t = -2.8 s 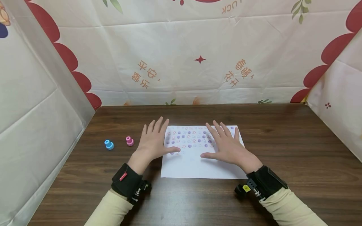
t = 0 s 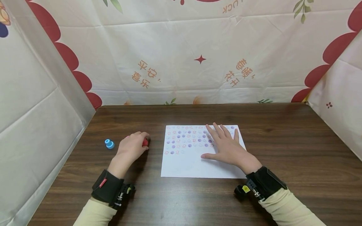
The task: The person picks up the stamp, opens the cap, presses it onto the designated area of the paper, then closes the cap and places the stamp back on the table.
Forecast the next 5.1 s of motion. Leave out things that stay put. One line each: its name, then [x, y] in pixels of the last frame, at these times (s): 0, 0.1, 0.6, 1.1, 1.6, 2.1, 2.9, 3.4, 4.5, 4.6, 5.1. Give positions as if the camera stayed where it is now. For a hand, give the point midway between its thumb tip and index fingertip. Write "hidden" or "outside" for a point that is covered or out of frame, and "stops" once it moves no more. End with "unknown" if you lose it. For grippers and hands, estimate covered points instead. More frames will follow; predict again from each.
red stamp body: [145, 141] [145, 141] [144, 140] [144, 140] [146, 138] [152, 134] [168, 132] [179, 135] [188, 141] stops
red stamp cap: [145, 144] [145, 144] [145, 144] [146, 144] [148, 141] [156, 136] [172, 133] [183, 135] [194, 142] stops
left hand: [154, 143] [154, 142] [153, 141] [151, 141] [153, 138] [159, 136] [173, 133] [184, 135] [193, 142] stops

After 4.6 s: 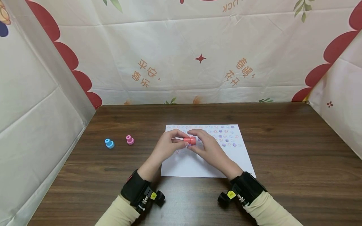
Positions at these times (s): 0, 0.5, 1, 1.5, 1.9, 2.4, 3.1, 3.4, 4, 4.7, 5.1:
red stamp body: [188, 141] [187, 139] [184, 138] [185, 139] [177, 137] [173, 134] [175, 133] [177, 134] [185, 136] [189, 143] [189, 146]
red stamp cap: [193, 141] [192, 140] [189, 138] [191, 139] [203, 133] [213, 132] stops
left hand: [193, 141] [192, 140] [190, 139] [190, 139] [183, 138] [177, 135] [179, 134] [181, 134] [190, 135] [195, 142] [195, 146]
right hand: [193, 140] [193, 141] [194, 139] [195, 140] [207, 135] [217, 133] stops

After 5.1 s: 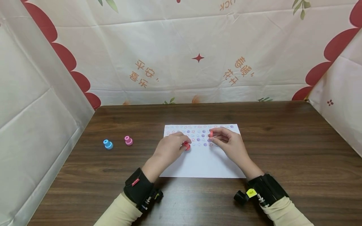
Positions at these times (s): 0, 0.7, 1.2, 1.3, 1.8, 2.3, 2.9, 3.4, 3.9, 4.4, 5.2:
red stamp cap: [211, 134] [211, 134] [210, 134] [210, 134] [210, 135] [208, 136] [208, 137] [208, 137] [208, 137] [207, 137] [204, 138]

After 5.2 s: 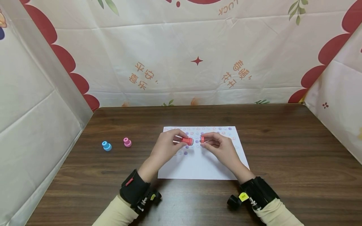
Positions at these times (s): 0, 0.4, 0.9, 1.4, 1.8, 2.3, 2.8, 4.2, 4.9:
red stamp body: [188, 141] [189, 143] [191, 143] [191, 143] [191, 143] [192, 144] [193, 145] [225, 126] [243, 121]
red stamp cap: [203, 139] [200, 142] [198, 143] [196, 143] [196, 143] [197, 144] [198, 145] [220, 124] [240, 120]
left hand: [193, 142] [194, 143] [195, 144] [197, 144] [197, 144] [198, 145] [198, 145] [176, 131] [158, 129]
right hand: [207, 141] [205, 143] [202, 144] [201, 145] [201, 144] [201, 145] [199, 145] [228, 125] [247, 121]

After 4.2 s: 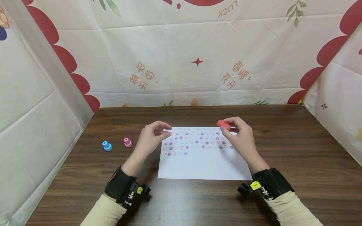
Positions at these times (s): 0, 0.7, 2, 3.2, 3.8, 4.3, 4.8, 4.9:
red stamp body: [225, 126] [243, 121] [262, 128] [257, 135] stops
red stamp cap: [220, 124] [239, 120] [259, 131] [254, 138] stops
left hand: [176, 131] [158, 129] [136, 131] [135, 135] [135, 137] [133, 139] stops
right hand: [227, 125] [246, 121] [267, 129] [262, 136] stops

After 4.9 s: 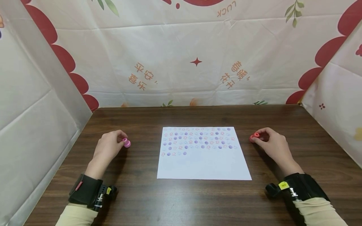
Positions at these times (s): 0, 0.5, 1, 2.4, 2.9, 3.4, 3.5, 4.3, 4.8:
pink stamp: [126, 143] [127, 141] [128, 139] [136, 135] [141, 135] [145, 133] [146, 134] [153, 135] [157, 135]
left hand: [131, 141] [131, 138] [131, 137] [139, 133] [143, 133] [147, 133] [148, 133] [155, 136] [159, 136]
right hand: [262, 136] [262, 134] [262, 132] [251, 127] [243, 129] [240, 131] [239, 131] [234, 133] [232, 134]

